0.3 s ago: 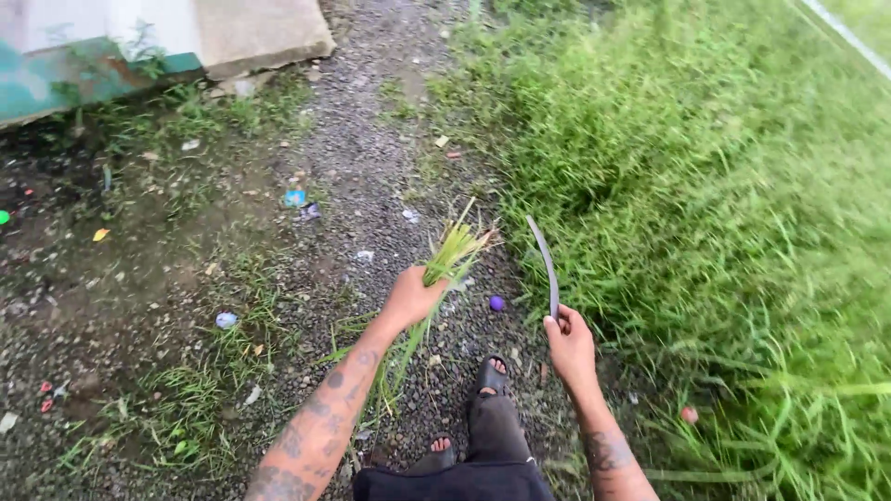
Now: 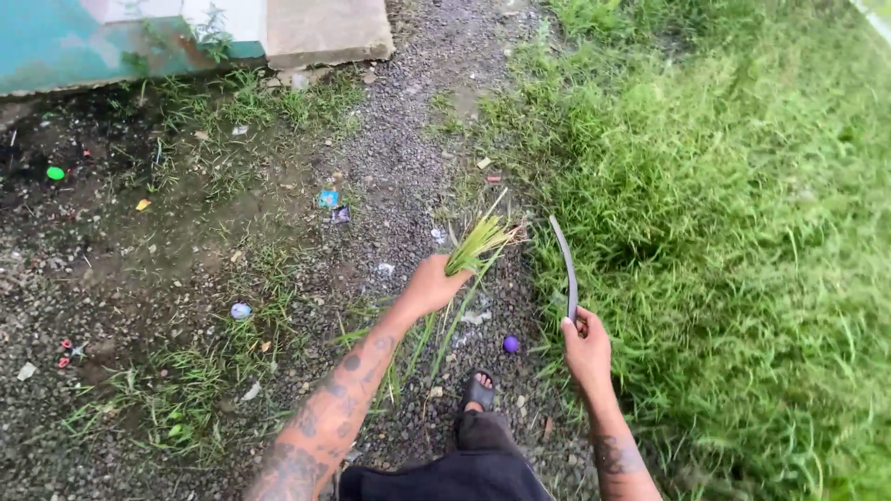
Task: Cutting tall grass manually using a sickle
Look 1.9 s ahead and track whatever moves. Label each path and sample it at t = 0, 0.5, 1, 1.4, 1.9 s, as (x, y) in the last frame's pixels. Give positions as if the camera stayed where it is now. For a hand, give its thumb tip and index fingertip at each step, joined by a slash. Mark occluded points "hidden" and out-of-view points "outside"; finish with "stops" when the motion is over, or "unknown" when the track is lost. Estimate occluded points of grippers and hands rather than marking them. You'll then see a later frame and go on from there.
left hand: (471, 276)/(466, 289) (483, 171)/(480, 183) (470, 87)/(465, 97) (475, 14)/(469, 23) (486, 32)/(478, 41)
right hand: (564, 324)/(574, 313) (569, 203)/(575, 199) (524, 118)/(533, 121) (528, 52)/(536, 56) (520, 70)/(523, 75)

